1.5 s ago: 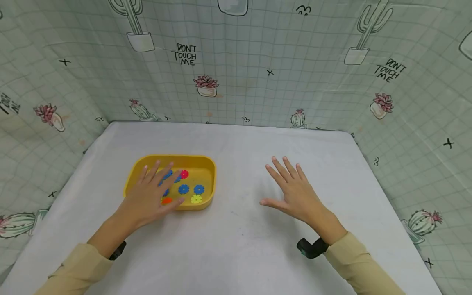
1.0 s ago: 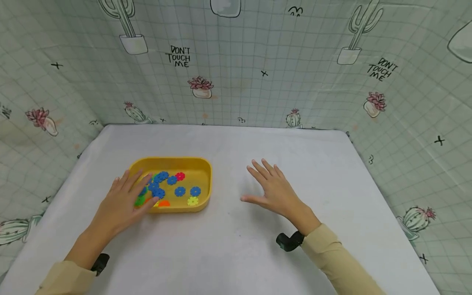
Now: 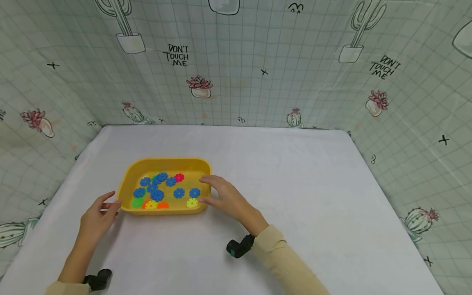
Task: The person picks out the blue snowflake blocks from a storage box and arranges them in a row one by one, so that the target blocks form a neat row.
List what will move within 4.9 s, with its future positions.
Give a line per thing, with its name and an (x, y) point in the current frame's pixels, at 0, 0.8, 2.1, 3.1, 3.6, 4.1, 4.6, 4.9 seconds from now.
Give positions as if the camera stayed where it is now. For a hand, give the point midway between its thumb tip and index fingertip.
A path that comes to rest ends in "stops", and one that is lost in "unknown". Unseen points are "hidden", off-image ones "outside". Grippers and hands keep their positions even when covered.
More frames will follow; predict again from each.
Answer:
blue snowflake block: (178, 193) (178, 193) (175, 196) (175, 194) (179, 182) (199, 179) (222, 177) (229, 181)
right hand: (202, 189) (177, 194) (179, 195) (179, 191) (181, 179) (204, 177) (228, 175) (234, 179)

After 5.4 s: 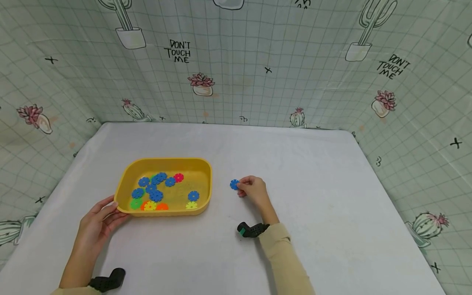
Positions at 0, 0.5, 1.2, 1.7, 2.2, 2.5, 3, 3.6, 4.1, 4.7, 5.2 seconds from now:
right hand: (240, 183) (239, 184) (239, 185) (239, 184) (233, 178) (223, 176) (200, 179) (191, 187) (192, 194) stops

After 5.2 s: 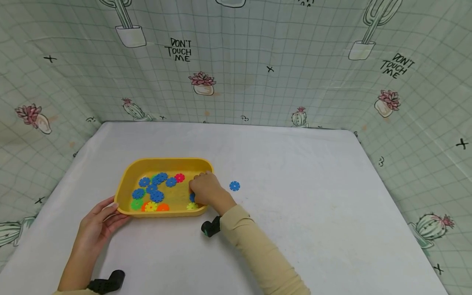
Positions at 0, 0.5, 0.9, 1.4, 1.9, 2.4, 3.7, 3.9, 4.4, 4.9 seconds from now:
blue snowflake block: (193, 197) (193, 197) (193, 196) (195, 184) (219, 176) (247, 180) (247, 185) stops
right hand: (196, 195) (197, 195) (195, 193) (196, 181) (223, 173) (251, 178) (251, 183) (251, 183) (251, 181) (245, 176)

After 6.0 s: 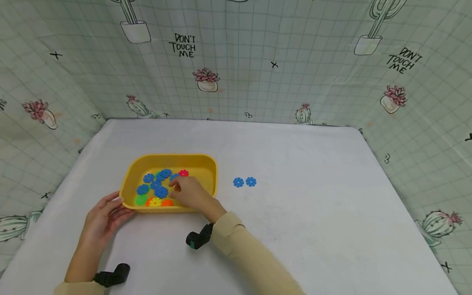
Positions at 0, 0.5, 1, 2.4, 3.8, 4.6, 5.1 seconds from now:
blue snowflake block: (162, 193) (162, 193) (162, 192) (163, 192) (200, 179) (250, 174) (264, 179)
right hand: (172, 191) (166, 189) (165, 191) (170, 190) (208, 179) (256, 175) (269, 179)

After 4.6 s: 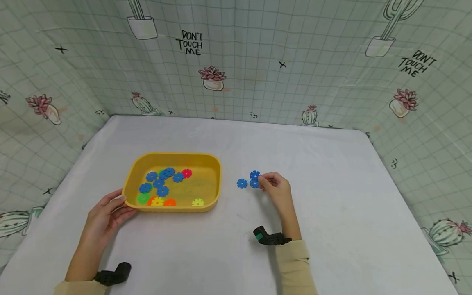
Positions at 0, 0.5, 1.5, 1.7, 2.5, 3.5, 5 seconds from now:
blue snowflake block: (255, 175) (268, 181) stops
right hand: (261, 177) (274, 181) (274, 185) (274, 185) (271, 179) (189, 186) (167, 188)

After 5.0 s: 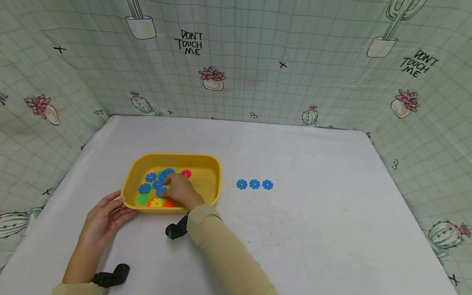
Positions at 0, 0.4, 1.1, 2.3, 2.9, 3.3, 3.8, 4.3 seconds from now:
blue snowflake block: (162, 192) (162, 192) (165, 192) (205, 184) (255, 186) (273, 186) (282, 187) (281, 185)
right hand: (166, 189) (166, 190) (171, 192) (213, 182) (260, 185) (276, 185) (286, 186) (286, 184)

